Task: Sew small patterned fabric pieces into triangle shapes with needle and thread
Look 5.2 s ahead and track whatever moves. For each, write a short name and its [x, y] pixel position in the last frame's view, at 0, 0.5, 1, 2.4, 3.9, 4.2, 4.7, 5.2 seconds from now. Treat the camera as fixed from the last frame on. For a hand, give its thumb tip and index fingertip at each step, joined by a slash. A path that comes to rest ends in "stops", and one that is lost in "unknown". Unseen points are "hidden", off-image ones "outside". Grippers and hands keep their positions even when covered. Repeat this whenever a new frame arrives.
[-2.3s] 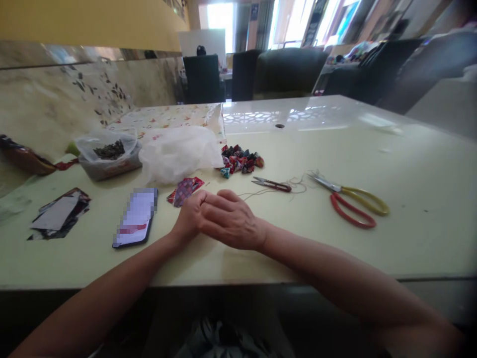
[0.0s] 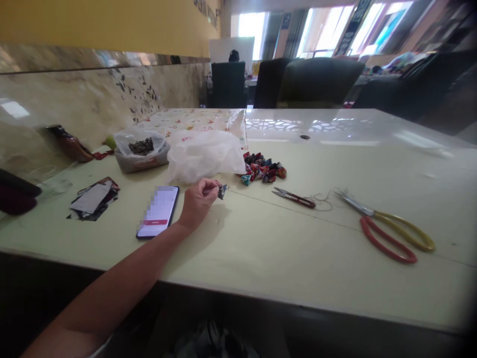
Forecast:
small dark patterned fabric triangle: [222, 192] [231, 199] [237, 212] [237, 209] [239, 213] [240, 215] stops
sewing needle with dark thread: [292, 225] [298, 231] [318, 230] [315, 229] [316, 230] [316, 230] [314, 231] [307, 232]
left hand: [219, 188]/[218, 190] [227, 195]/[225, 197] [236, 205]/[234, 208] [237, 205]/[232, 206] [239, 208]/[235, 208] [240, 209]/[236, 211] [242, 212]/[236, 213] [245, 215]/[239, 215]

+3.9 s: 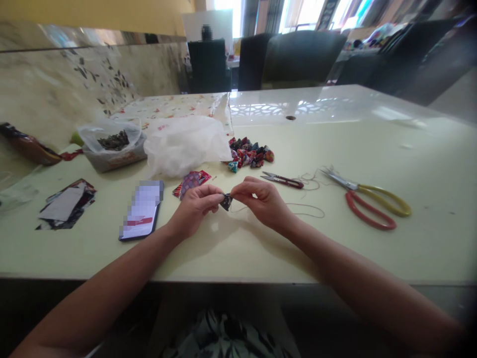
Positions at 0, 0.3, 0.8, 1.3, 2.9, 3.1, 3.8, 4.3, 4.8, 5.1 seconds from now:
small dark patterned fabric triangle: [227, 202] [228, 204] [228, 206] [227, 206] [210, 189] [208, 187] [179, 171] [213, 185] [227, 205] [228, 204]
sewing needle with dark thread: [304, 210] [304, 210] [302, 211] [295, 213] [312, 144] [305, 151] [277, 177] [260, 193] [281, 194] [287, 193]
left hand: [225, 197]/[222, 197] [226, 198]/[223, 200] [229, 200]/[224, 203] [233, 203]/[227, 204] [209, 184]/[208, 185] [207, 183]/[205, 184] [178, 166]/[174, 168] [211, 181]/[208, 182] [229, 199]/[225, 200] [228, 197]/[224, 197]
right hand: [233, 193]/[231, 198] [234, 196]/[233, 200] [232, 198]/[234, 203] [232, 198]/[231, 202] [403, 119]/[406, 126] unknown

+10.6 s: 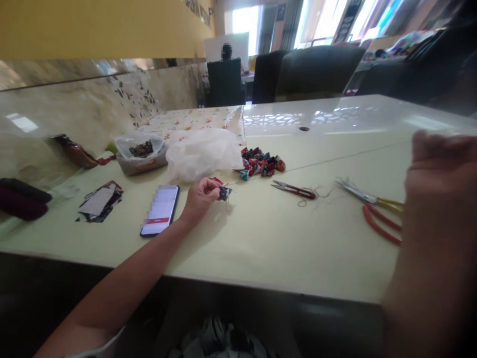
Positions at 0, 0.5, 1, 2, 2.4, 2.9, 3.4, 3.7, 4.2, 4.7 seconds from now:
small dark patterned fabric triangle: [224, 193] [205, 180] [206, 178] [236, 206] [225, 193] [223, 193] [223, 193] [220, 197] [224, 201] [224, 201]
sewing needle with dark thread: hidden hidden [292, 192] [298, 204] [248, 203] [262, 204] [262, 204] [258, 210] [257, 210] [244, 213]
small dark red thread snips: [295, 190] [295, 190] [295, 190] [295, 190] [295, 190] [295, 190] [287, 188] [287, 186] [284, 176] [252, 193]
left hand: [221, 190]/[218, 190] [199, 177]/[197, 178] [200, 176]/[197, 176] [238, 201]/[236, 199] [221, 187]/[223, 188] [222, 188]/[224, 186] [225, 189]/[227, 186] [223, 182]/[226, 193] [226, 186]/[228, 196] [234, 198]/[235, 207]

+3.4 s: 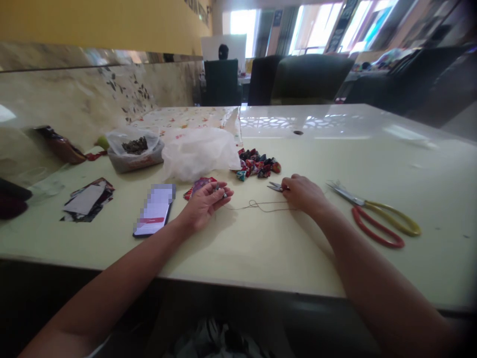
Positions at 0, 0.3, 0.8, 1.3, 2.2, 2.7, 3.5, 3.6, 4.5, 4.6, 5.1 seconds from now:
small dark patterned fabric triangle: [221, 193] [219, 197] [222, 201] [222, 201] [224, 204] [223, 205] [226, 205] [224, 205] [226, 203] [228, 204] [231, 209]
sewing needle with dark thread: [262, 206] [257, 210] [257, 211] [244, 215] stops
small dark red thread snips: [283, 189] [283, 187] [282, 178] [251, 194] [247, 193] [245, 205] [246, 201] [244, 203] [250, 196] stops
left hand: [223, 189]/[225, 186] [222, 182]/[224, 193] [225, 186]/[227, 196] [233, 198]/[233, 207] [238, 203]/[234, 211] [234, 204]/[232, 212] [241, 205]/[237, 211] [240, 205]/[238, 210] [241, 205]/[237, 207] [241, 205]/[237, 208] [244, 214]/[236, 207]
right hand: [286, 190]/[284, 191] [289, 191]/[289, 193] [276, 177]/[275, 179] [250, 193]/[247, 198] [248, 194]/[243, 202] [239, 206]/[240, 210] [242, 202]/[243, 208] [240, 203]/[242, 209] [242, 199]/[248, 209] [241, 200]/[247, 208] [239, 205]/[244, 209]

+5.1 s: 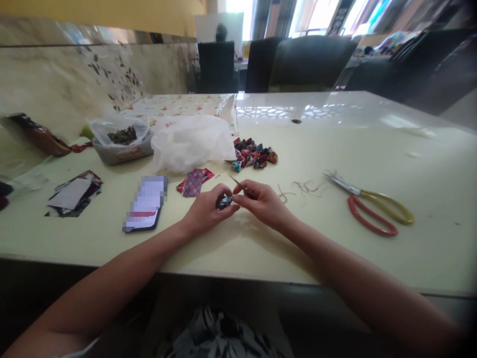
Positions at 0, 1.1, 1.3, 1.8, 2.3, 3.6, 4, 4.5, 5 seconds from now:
small dark patterned fabric triangle: [224, 201] [229, 190] [234, 199] [229, 200] [230, 197] [225, 185] [225, 184] [223, 191] [219, 196]
sewing needle with dark thread: [238, 207] [238, 207] [238, 207] [238, 207] [238, 207] [226, 210] [227, 210] [234, 206] [237, 204]
small dark red thread snips: [243, 188] [254, 179] [251, 182] [251, 182] [250, 184] [245, 187] [244, 186] [257, 178] [262, 175]
left hand: [239, 206]/[230, 199] [229, 190]/[229, 187] [232, 194]/[230, 194] [229, 186]/[231, 195] [226, 186]/[228, 187] [225, 189]/[221, 184] [224, 189]/[218, 182] [223, 185]/[223, 183] [221, 190]/[229, 189]
right hand: [233, 196]/[238, 200] [242, 186]/[241, 185] [238, 191]/[232, 184] [240, 190]/[241, 194] [238, 194]/[242, 198] [232, 196]/[231, 197] [231, 199]/[236, 202] [242, 190]/[250, 190] [247, 184]/[254, 186]

